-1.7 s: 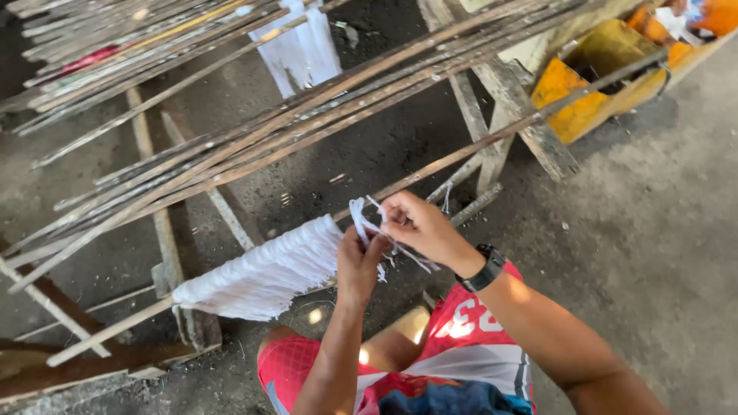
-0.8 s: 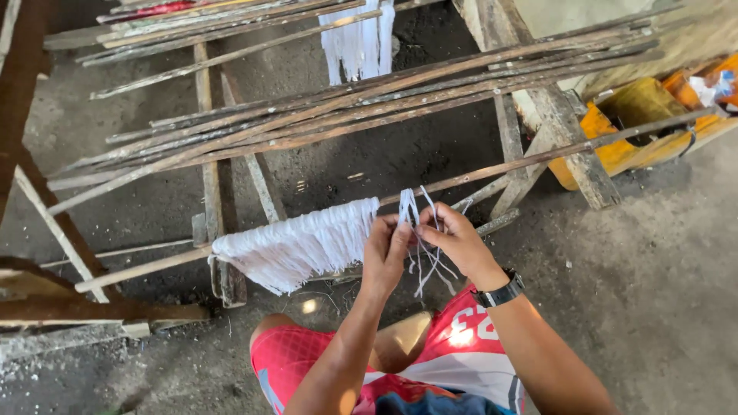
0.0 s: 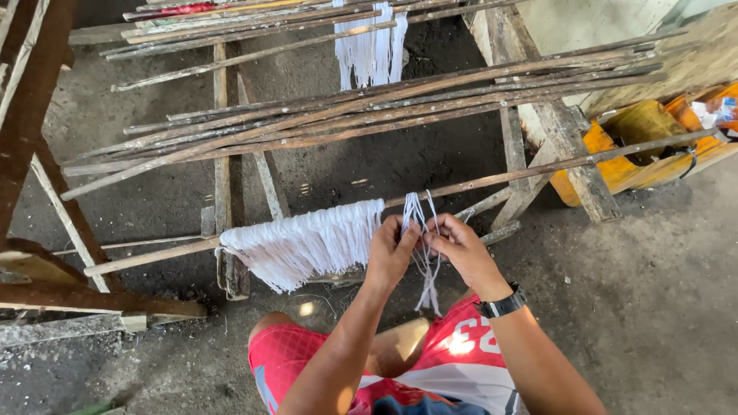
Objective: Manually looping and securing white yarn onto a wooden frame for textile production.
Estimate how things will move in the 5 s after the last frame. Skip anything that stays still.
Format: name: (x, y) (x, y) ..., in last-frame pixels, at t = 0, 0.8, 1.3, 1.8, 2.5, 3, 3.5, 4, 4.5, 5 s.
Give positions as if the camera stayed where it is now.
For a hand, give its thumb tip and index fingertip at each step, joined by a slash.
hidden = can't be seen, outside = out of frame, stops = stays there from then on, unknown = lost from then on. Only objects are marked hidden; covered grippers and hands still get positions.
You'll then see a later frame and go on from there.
small bunch of white yarn strands: (422, 240) (419, 240) (439, 225) (440, 228) (443, 232) (439, 229) (436, 228) (445, 231) stops
left hand: (412, 226)/(416, 230) (417, 231)/(413, 234) (400, 222)/(411, 230) (403, 234)/(408, 246) (425, 220)/(427, 210) (421, 216)/(424, 229) (405, 214)/(416, 225) (424, 269)/(426, 274) (435, 222)/(438, 213) (437, 220)/(442, 219)
right hand: (426, 239)/(427, 231) (423, 239)/(419, 238) (434, 226)/(432, 219) (438, 219)/(429, 215) (442, 228)/(442, 224) (441, 226)/(440, 213) (444, 204)/(442, 207) (433, 229)/(427, 224) (446, 233)/(447, 228) (457, 225)/(455, 224)

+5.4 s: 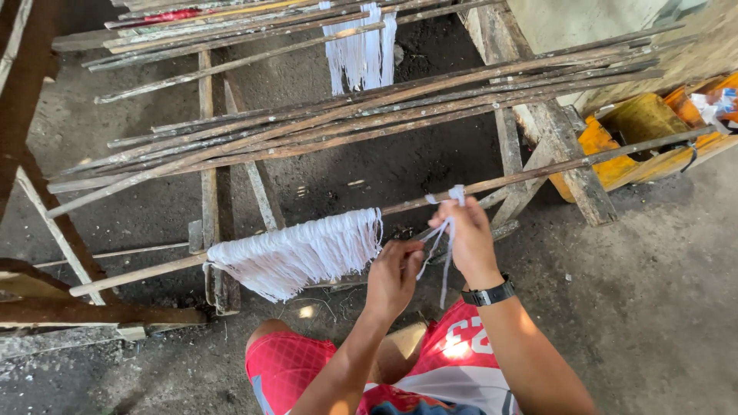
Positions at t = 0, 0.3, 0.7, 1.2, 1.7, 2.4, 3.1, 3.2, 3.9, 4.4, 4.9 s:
small bunch of white yarn strands: (447, 231) (415, 234) (421, 226) (485, 208) (499, 195) stops
thin loop of white yarn: hidden hidden hidden hidden (387, 224) (398, 232) (414, 244) (414, 246) stops
left hand: (419, 253)/(421, 249) (374, 249)/(380, 237) (369, 245)/(375, 232) (389, 243)/(380, 219) (372, 249)/(382, 231) (364, 245)/(372, 231) (382, 247)/(385, 231) (389, 248)/(394, 233) (415, 274)/(406, 273) (402, 266)/(406, 276) (413, 282)/(413, 281)
right hand: (450, 202)/(448, 209) (386, 229)/(386, 217) (403, 221)/(400, 217) (509, 188)/(506, 187) (391, 223)/(387, 208) (394, 221)/(393, 219) (415, 227)/(403, 221) (424, 230)/(408, 222) (406, 255)/(407, 250) (420, 246)/(413, 245) (403, 264)/(405, 261)

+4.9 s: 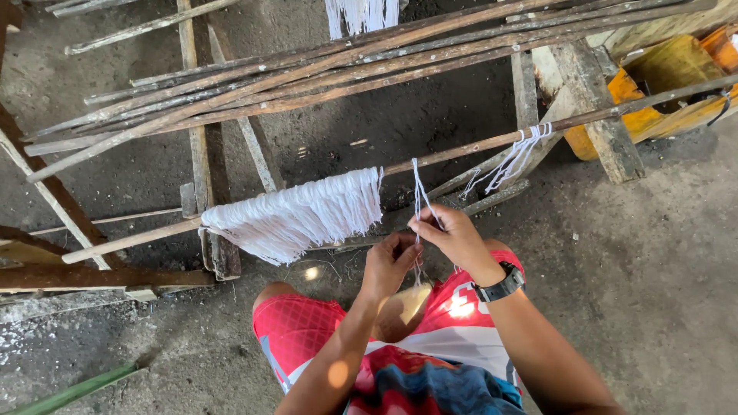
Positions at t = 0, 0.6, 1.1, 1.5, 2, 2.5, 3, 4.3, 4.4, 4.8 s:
thin loop of white yarn: (422, 214) (425, 210) (425, 209) (423, 210) (418, 211) (417, 213) (420, 211) (412, 203) (420, 203) (411, 201)
left hand: (419, 247)/(419, 245) (423, 252)/(418, 246) (416, 253)/(416, 252) (419, 253)/(419, 256) (389, 212)/(415, 207) (387, 215)/(396, 190) (403, 225)/(392, 200) (409, 247)/(401, 253) (404, 247)/(396, 241) (388, 230)/(399, 210)
right hand: (410, 228)/(412, 226) (417, 222)/(420, 226) (415, 225)/(418, 227) (417, 233)/(417, 230) (412, 249)/(407, 243) (427, 271)/(424, 243) (442, 253)/(420, 227) (402, 243)/(406, 238) (410, 237)/(410, 236) (417, 256)/(401, 235)

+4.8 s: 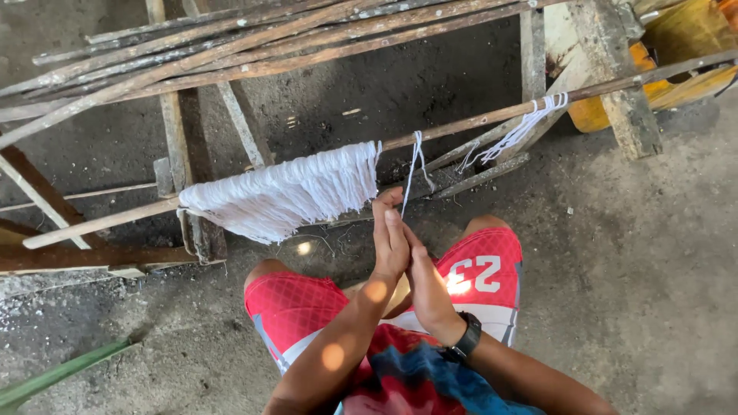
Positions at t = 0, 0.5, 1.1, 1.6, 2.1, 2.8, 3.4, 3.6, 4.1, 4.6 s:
thin loop of white yarn: (411, 182) (416, 190) (406, 184) (459, 141) stops
small bunch of white yarn strands: hidden hidden hidden hidden hidden hidden (378, 193) (385, 203) (391, 204) (420, 190)
left hand: (384, 211)/(396, 189) (416, 236)/(426, 226) (400, 228)/(406, 225) (380, 269)/(379, 270) (370, 224)/(377, 211) (361, 210)/(365, 192) (350, 201)/(353, 184) (377, 198)/(371, 184) (369, 196)/(367, 193) (351, 211)/(346, 197)
right hand: (416, 241)/(398, 218) (438, 207)/(422, 190) (419, 153)/(410, 149) (439, 152)/(439, 146) (383, 172)/(384, 161) (475, 164)/(484, 156) (377, 184)/(381, 177) (387, 189)/(384, 184) (395, 183)/(394, 183) (416, 179)/(408, 171)

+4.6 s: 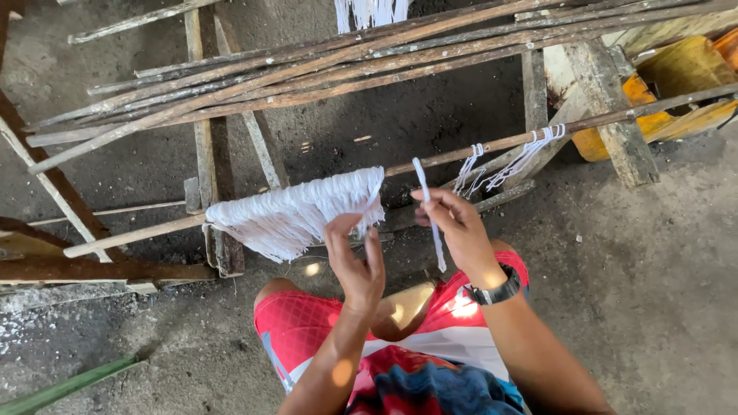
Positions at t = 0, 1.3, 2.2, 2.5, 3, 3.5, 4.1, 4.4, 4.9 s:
small bunch of white yarn strands: (430, 211) (414, 220) (419, 217) (416, 216) (412, 218) (408, 214) (404, 211) (406, 208) (414, 215)
left hand: (365, 229)/(360, 216) (409, 245)/(406, 242) (406, 239)/(410, 237) (411, 245)/(410, 248) (421, 255)/(411, 251) (404, 239)/(404, 244) (391, 232)/(392, 228) (407, 233)/(402, 234) (384, 287)/(383, 290)
right hand: (427, 201)/(418, 194) (412, 239)/(414, 227) (417, 230)/(414, 225) (416, 232)/(415, 226) (417, 237)/(416, 235) (418, 238)/(419, 237) (409, 236)/(412, 229) (401, 224)/(395, 221) (409, 223)/(401, 218)

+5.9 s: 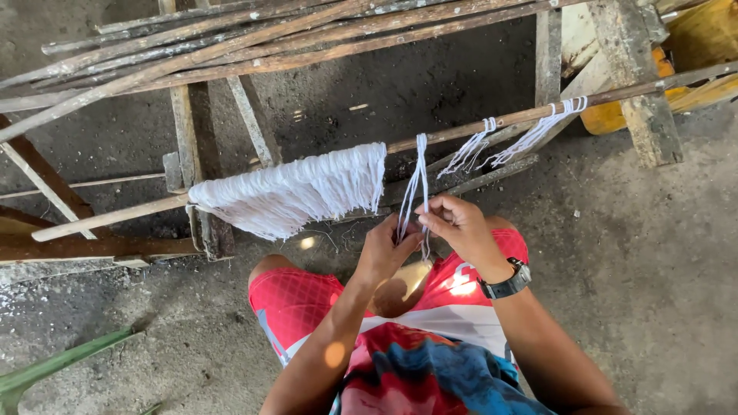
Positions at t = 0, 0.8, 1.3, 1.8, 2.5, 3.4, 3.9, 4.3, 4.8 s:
left hand: (420, 235)/(415, 235) (412, 229)/(412, 233) (412, 228)/(404, 226) (419, 227)/(417, 213) (396, 213)/(402, 208) (412, 216)/(409, 210) (421, 215)/(422, 216) (419, 211)/(401, 189) (408, 209)/(414, 211)
right hand: (418, 218)/(421, 216) (418, 221)/(419, 217) (408, 217)/(412, 216) (419, 222)/(417, 209) (426, 222)/(425, 226) (421, 184)/(423, 180) (424, 194)/(413, 197) (426, 199)/(410, 189) (448, 169)/(443, 154)

